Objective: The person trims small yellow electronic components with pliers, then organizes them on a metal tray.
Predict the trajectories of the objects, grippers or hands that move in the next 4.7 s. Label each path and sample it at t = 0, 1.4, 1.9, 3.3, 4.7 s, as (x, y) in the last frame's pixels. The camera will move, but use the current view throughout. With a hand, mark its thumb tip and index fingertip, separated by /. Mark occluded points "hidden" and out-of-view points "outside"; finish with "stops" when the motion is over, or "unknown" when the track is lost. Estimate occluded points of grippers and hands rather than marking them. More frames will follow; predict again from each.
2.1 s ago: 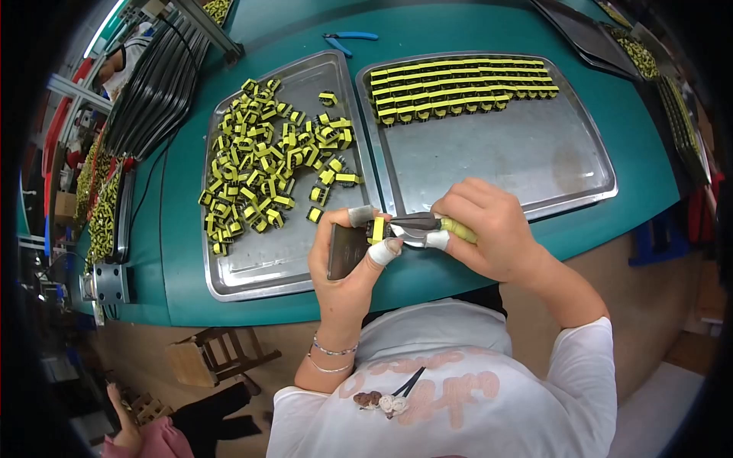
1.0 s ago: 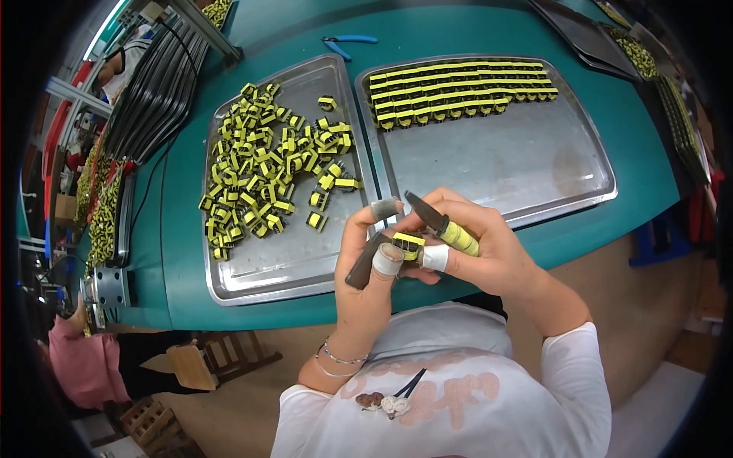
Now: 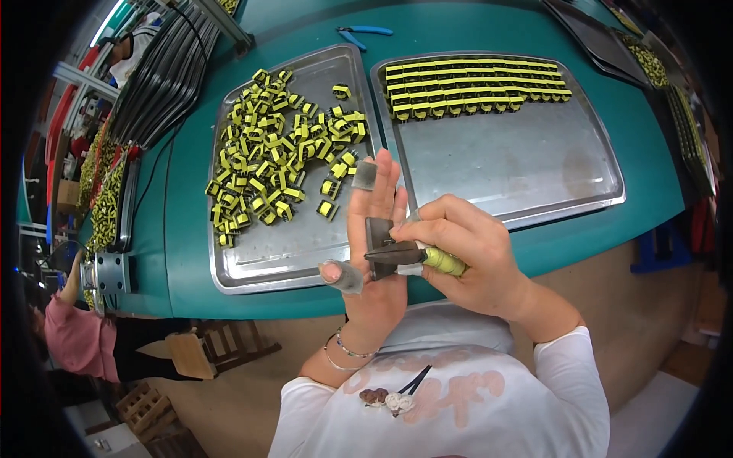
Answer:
pliers with yellow-wrapped handle: (421, 255) (424, 307) (540, 117) (503, 191) (457, 228)
flat gray metal block: (380, 247) (415, 245) (314, 237) (324, 241) (355, 237)
small yellow and black component: (401, 246) (445, 237) (529, 113) (531, 104) (531, 104)
small yellow and black component: (328, 210) (328, 210) (328, 210) (366, 223) (402, 230)
left hand: (311, 269)/(364, 158) (410, 263)/(431, 201) (319, 229)/(313, 201) (361, 231)/(352, 201) (390, 226)/(405, 207)
right hand: (429, 258)/(401, 232) (436, 280)/(417, 274) (544, 133)/(539, 107) (499, 206)/(499, 183) (464, 241)/(462, 216)

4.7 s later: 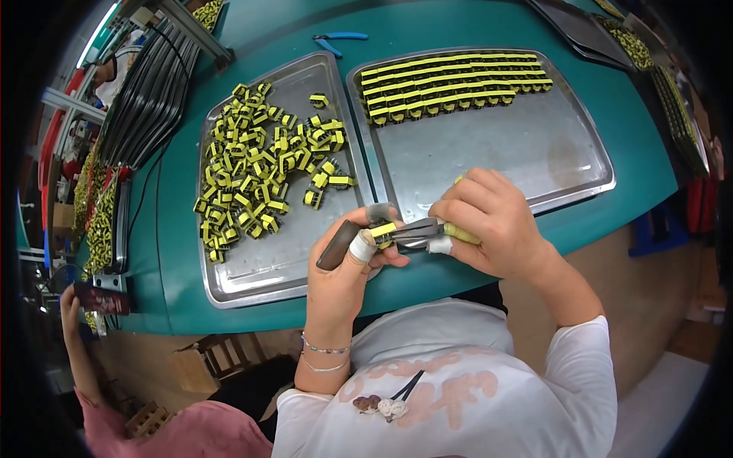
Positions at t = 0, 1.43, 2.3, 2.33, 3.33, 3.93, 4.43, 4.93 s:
pliers with yellow-wrapped handle: (441, 229) (436, 231) (455, 222) (454, 223) (420, 254) (415, 254) (443, 287) (542, 204)
flat gray metal block: (337, 245) (346, 252) (347, 249) (343, 246) (370, 253) (373, 251) hidden hidden
small yellow and black component: (383, 235) (383, 230) (423, 232) (422, 232) (393, 252) (390, 250) (452, 223) (511, 196)
left hand: (370, 232)/(385, 212) (390, 242)/(375, 215) (353, 230)/(369, 200) (325, 233)/(357, 194) (296, 274)/(354, 168) (332, 264)/(368, 170) (416, 249)/(426, 201) (230, 232)/(212, 207)
right hand: (449, 241)/(444, 216) (454, 236)/(445, 221) (429, 253)/(415, 220) (426, 255)/(415, 219) (413, 266)/(395, 240) (414, 264)/(394, 243) (437, 270)/(414, 260) (526, 201)/(523, 180)

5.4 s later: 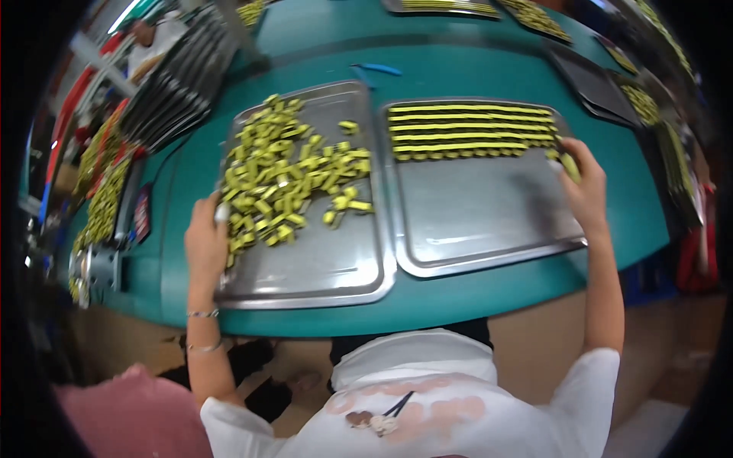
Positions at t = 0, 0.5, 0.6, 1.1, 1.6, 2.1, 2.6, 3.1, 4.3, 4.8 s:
pliers with yellow-wrapped handle: (566, 161) (542, 145) (538, 145) (540, 148) (537, 147) (549, 149) (569, 150) (609, 352) (654, 234) (644, 228)
small yellow and black component: (552, 155) (537, 151) (536, 150) (537, 153) (525, 150) (535, 150) stops
left hand: (221, 215)/(217, 191) (223, 209)/(219, 195) (224, 209)/(219, 196) (231, 220)/(226, 206) (255, 236)/(238, 220) (279, 248)/(258, 224) (321, 271)/(307, 226) (269, 261)/(261, 226) (266, 251)/(259, 241) (288, 259)/(282, 238)
right hand: (566, 167)/(565, 143) (542, 155)/(543, 136) (539, 154)/(541, 136) (539, 156)/(542, 138) (537, 155)/(540, 137) (545, 153)/(549, 137) (570, 159)/(566, 141) (600, 338)/(609, 334) (647, 226)/(644, 227) (642, 217)/(639, 217)

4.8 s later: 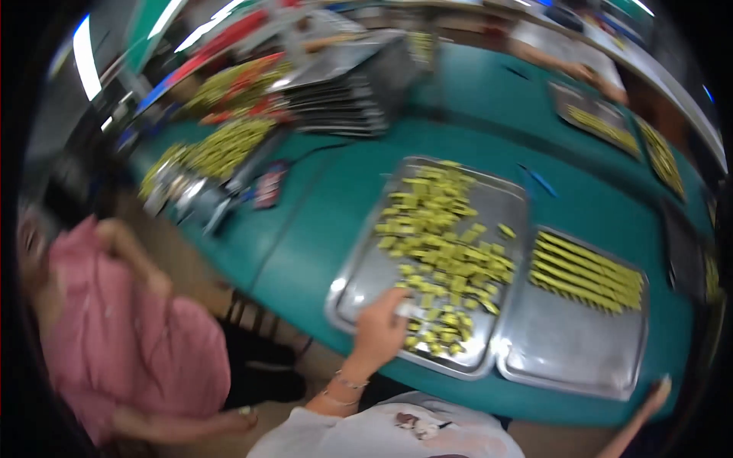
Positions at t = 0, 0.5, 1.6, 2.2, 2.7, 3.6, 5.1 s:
pliers with yellow-wrapped handle: (662, 387) hidden hidden (669, 373) (619, 370) (574, 327) (576, 325)
small yellow and black component: hidden hidden hidden hidden (390, 298) (559, 328) (555, 332)
left hand: (403, 312)/(406, 294) (426, 323)/(430, 306) (411, 320)/(416, 301) (401, 329)/(412, 308) (384, 297)/(389, 286) (539, 333)/(563, 311) (560, 353)/(558, 317)
right hand: (665, 378)/(663, 376) (674, 366)/(667, 368) (664, 361)/(660, 366) (670, 365)/(664, 360) (602, 363)/(602, 358) (572, 329)/(559, 318) (565, 333)/(561, 318)

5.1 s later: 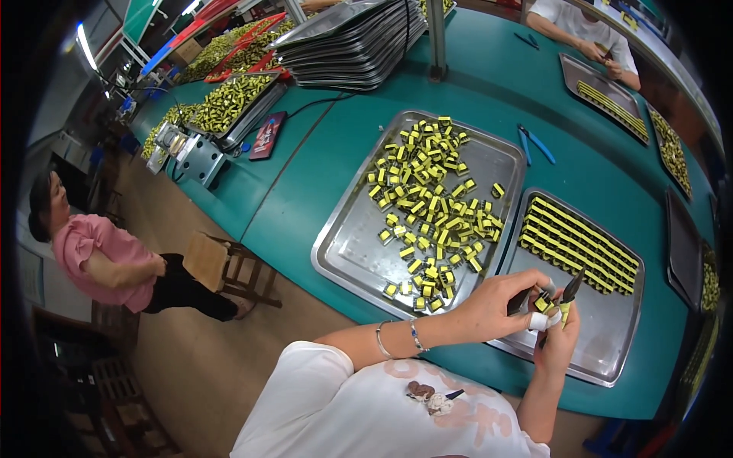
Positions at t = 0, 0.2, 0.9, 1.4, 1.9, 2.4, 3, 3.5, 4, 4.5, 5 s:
pliers with yellow-wrapped handle: (566, 301) (565, 304) (574, 307) (542, 318) (536, 312) (545, 313) (533, 313) (527, 315) (533, 311) (539, 313) (542, 306)
flat gray metal block: (518, 302) (518, 305) (498, 286) (493, 284) (491, 308) (494, 286) (489, 276) (484, 280) (488, 280) (488, 281) (485, 292)
small yellow and black component: (543, 303) (543, 308) (526, 290) (516, 289) (512, 307) (515, 296) (511, 280) (508, 283) (511, 283) (511, 285) (520, 303)
left hand: (545, 326)/(547, 288) (545, 332)/(549, 294) (523, 299)/(536, 277) (518, 291)/(529, 277) (503, 317)/(519, 291) (516, 298)/(526, 283) (513, 289)/(515, 268) (513, 297)/(510, 273) (513, 296)/(511, 272) (515, 288)/(517, 270) (510, 285)/(518, 276)
right hand: (553, 307)/(551, 291) (555, 309)/(549, 295) (560, 308)/(552, 301) (530, 322)/(539, 305) (523, 325)/(530, 300) (537, 327)/(541, 299) (534, 324)/(537, 301) (522, 321)/(533, 306) (527, 317)/(537, 303) (524, 317)/(536, 302) (531, 310)/(518, 294)

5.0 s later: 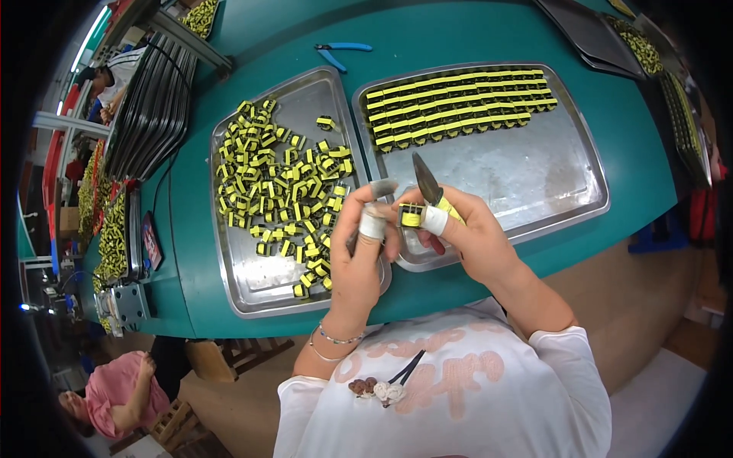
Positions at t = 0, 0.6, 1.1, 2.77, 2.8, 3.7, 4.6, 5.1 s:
pliers with yellow-wrapped handle: (438, 200) (434, 226) (419, 252) (563, 117) (561, 116) (554, 118) (440, 235) (446, 229)
flat gray metal block: (356, 238) (360, 233) (367, 242) (324, 270) (323, 269) (271, 253) (354, 250) (348, 249)
small yellow and black component: (411, 215) (391, 229) (386, 239) (550, 118) (550, 118) (534, 118) stops
small yellow and black component: hidden hidden hidden hidden hidden (298, 237) (393, 238) (387, 234)
left hand: (372, 213)/(388, 190) (287, 230)/(356, 157) (305, 260)/(355, 156) (328, 261)/(339, 241) (326, 258)/(336, 238) (293, 238)/(292, 221) (380, 240)/(395, 218) (377, 240)/(386, 217)
right hand: (423, 216)/(402, 208) (409, 243)/(397, 211) (418, 256)/(393, 228) (562, 129)/(561, 106) (560, 127)/(559, 104) (547, 126)/(549, 116) (456, 243)/(433, 222) (453, 243)/(439, 222)

